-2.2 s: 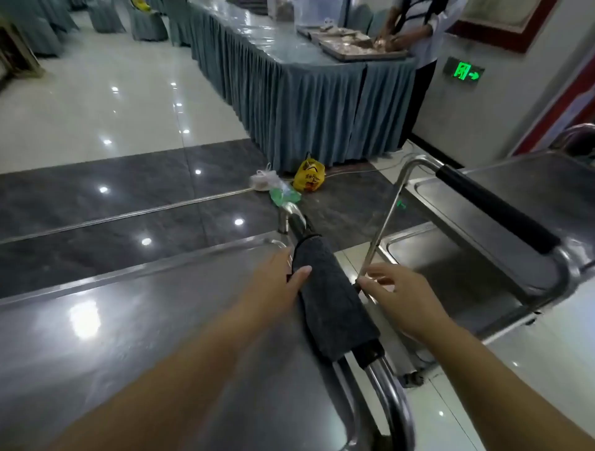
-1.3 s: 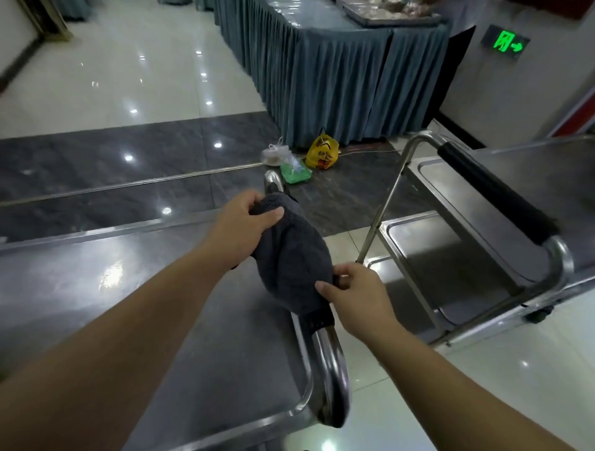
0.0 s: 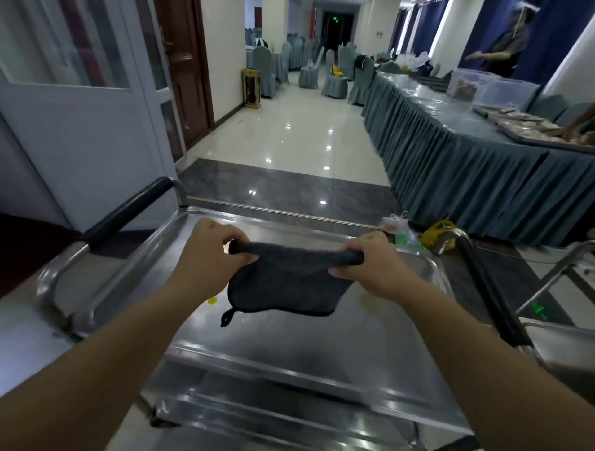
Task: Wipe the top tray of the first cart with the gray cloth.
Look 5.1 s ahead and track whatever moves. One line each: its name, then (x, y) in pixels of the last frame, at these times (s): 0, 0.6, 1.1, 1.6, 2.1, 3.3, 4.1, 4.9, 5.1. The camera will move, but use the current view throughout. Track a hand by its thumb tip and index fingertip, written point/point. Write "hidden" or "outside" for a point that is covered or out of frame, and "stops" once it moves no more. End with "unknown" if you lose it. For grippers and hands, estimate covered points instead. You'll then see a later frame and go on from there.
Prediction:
dark gray cloth: (290, 279) (230, 257) (219, 241) (221, 216) (197, 225) (163, 257) (111, 301) (190, 291) (133, 334)
left hand: (255, 256)/(251, 249) (209, 229)/(197, 235) (209, 219)/(214, 214) (160, 205)/(157, 190) (157, 195)/(156, 180) (151, 191)/(154, 184) (111, 223)/(114, 207) (82, 258)/(82, 237) (92, 281)/(108, 255)
right hand: (331, 270)/(338, 266) (237, 235)/(250, 229) (227, 243)/(210, 209) (214, 211)/(217, 198) (186, 225)/(189, 213) (159, 255)/(159, 240) (101, 290)/(103, 271) (182, 284)/(195, 267) (125, 338)/(127, 319)

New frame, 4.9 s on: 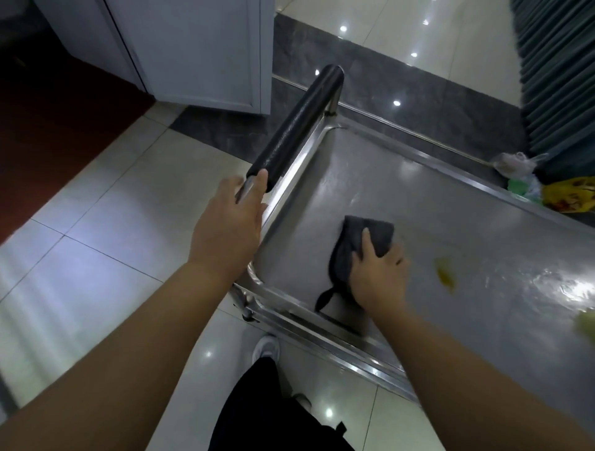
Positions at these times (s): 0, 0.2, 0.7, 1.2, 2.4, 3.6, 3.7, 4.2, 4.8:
dark gray cloth: (359, 256) (303, 302) (334, 277) (346, 237) (415, 161) (444, 262) (492, 252) (499, 279) (490, 327)
left hand: (261, 205)/(259, 170) (274, 241)/(295, 208) (303, 265)/(305, 250) (314, 214)/(313, 211) (355, 187)/(353, 171) (384, 263)/(377, 238) (384, 263)/(377, 237) (385, 274)/(376, 250) (381, 308)/(375, 279)
right hand: (356, 248)/(370, 225) (302, 313)/(298, 285) (334, 288)/(335, 256) (341, 249)/(341, 220) (412, 158)/(422, 144) (454, 268)/(444, 245) (495, 250)/(498, 229) (501, 278)/(503, 254) (480, 326)/(496, 301)

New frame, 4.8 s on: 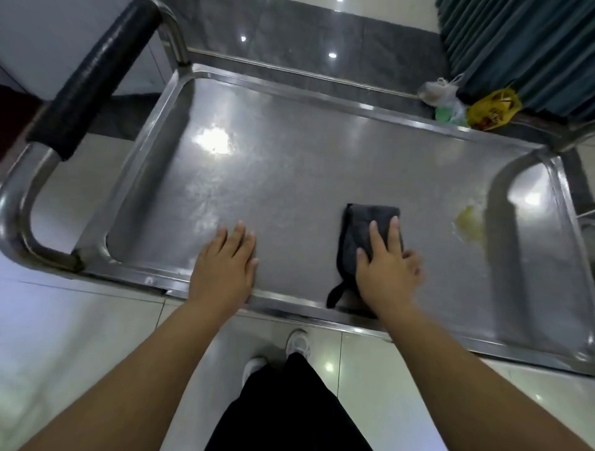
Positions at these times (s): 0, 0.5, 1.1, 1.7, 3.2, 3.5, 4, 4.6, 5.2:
dark gray cloth: (369, 246) (371, 287) (376, 247) (443, 183) (441, 170) (492, 180) (477, 222) (464, 285) (543, 322)
left hand: (255, 256)/(250, 229) (279, 264)/(277, 243) (320, 247)/(315, 233) (341, 195)/(330, 191) (408, 202)/(397, 184) (410, 213)/(400, 186) (410, 226)/(400, 199) (393, 303)/(391, 278) (408, 299)/(401, 271)
right hand: (359, 248)/(372, 220) (368, 296)/(377, 264) (383, 253)/(378, 224) (443, 182)/(448, 160) (444, 173)/(444, 148) (496, 177)/(504, 160) (476, 227)/(482, 201) (474, 292)/(471, 261) (546, 327)/(565, 304)

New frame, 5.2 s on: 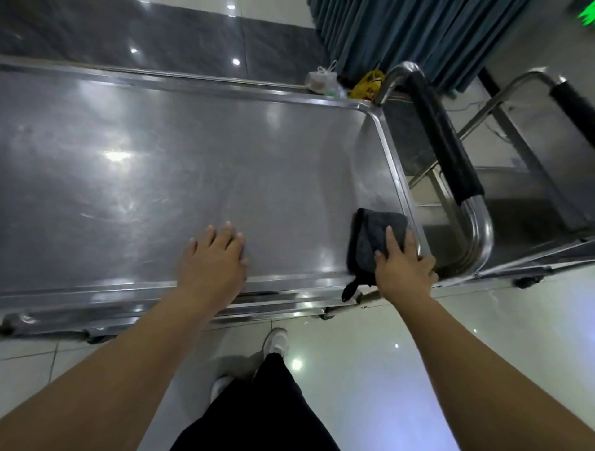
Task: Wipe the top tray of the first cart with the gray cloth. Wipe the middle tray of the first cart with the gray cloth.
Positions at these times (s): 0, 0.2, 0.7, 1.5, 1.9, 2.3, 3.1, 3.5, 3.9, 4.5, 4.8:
dark gray cloth: (377, 246) (333, 244) (326, 192) (354, 117) (352, 116) (357, 158) (325, 265) (266, 336) (228, 384) (97, 352) (80, 324)
left hand: (244, 255)/(240, 232) (255, 248)/(240, 242) (276, 193)/(266, 187) (278, 141)/(271, 134) (278, 142)/(271, 133) (279, 168)/(274, 157) (226, 310)/(223, 288) (167, 395)/(168, 368) outside outside outside
right hand: (378, 250)/(389, 226) (330, 249)/(340, 220) (318, 199)/(333, 171) (344, 114)/(360, 100) (345, 116)/(358, 103) (350, 161)/(365, 144) (331, 282)/(334, 258) (273, 357)/(269, 322) (232, 400)/(232, 376) (97, 367)/(103, 345) (84, 337)/(86, 311)

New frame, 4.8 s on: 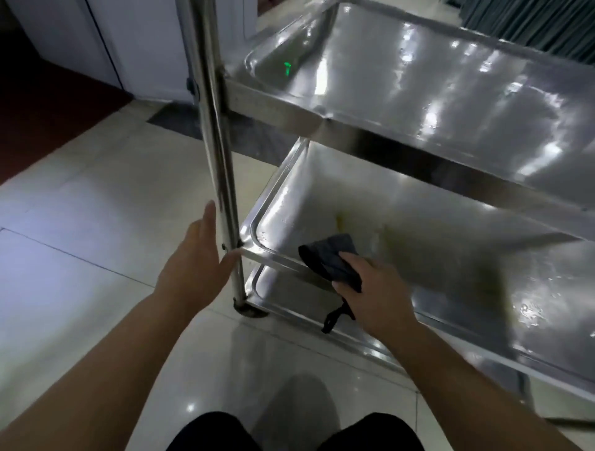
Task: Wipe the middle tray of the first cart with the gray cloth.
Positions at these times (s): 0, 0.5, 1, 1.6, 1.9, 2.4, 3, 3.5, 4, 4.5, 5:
dark gray cloth: (333, 261) (271, 238) (265, 213) (265, 210) (277, 196) (322, 227) (330, 252) (372, 272) (360, 263) (377, 242) (379, 234)
left hand: (242, 247)/(212, 195) (239, 224)/(210, 188) (238, 226)/(210, 191) (237, 227)/(209, 196) (236, 226)/(208, 192) (282, 264)/(283, 262) (286, 257)/(279, 264) (317, 269)/(315, 268) (322, 266)/(317, 265) (362, 266)/(358, 255) (375, 272)/(361, 270)
right hand: (334, 278)/(341, 250) (268, 252)/(265, 224) (263, 222)/(255, 202) (271, 215)/(259, 197) (279, 206)/(273, 189) (325, 238)/(324, 217) (336, 263)/(333, 242) (380, 283)/(376, 262) (366, 274)/(365, 254) (387, 254)/(384, 233) (387, 245)/(383, 225)

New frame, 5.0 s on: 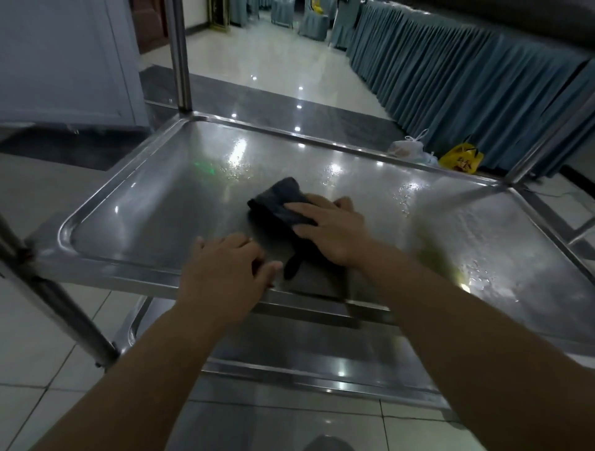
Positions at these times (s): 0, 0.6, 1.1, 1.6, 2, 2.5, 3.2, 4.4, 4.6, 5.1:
dark gray cloth: (282, 212) (394, 237) (444, 241) (477, 263) (497, 288) (564, 291) (526, 264) (457, 220) (357, 220) (379, 220)
left hand: (277, 259)/(260, 265) (307, 270)/(290, 273) (359, 288)/(346, 285) (352, 290)/(342, 288) (423, 292)/(408, 280) (456, 299)/(440, 292) (471, 286)/(444, 277) (379, 289)/(365, 279) (360, 287)/(347, 276) (320, 293)/(297, 293)
right hand: (295, 224)/(286, 201) (407, 247)/(399, 224) (455, 249)/(449, 227) (488, 273)/(480, 248) (511, 300)/(499, 272) (573, 301)/(568, 275) (539, 275)/(532, 250) (459, 235)/(453, 214) (367, 238)/(355, 215) (378, 234)/(378, 213)

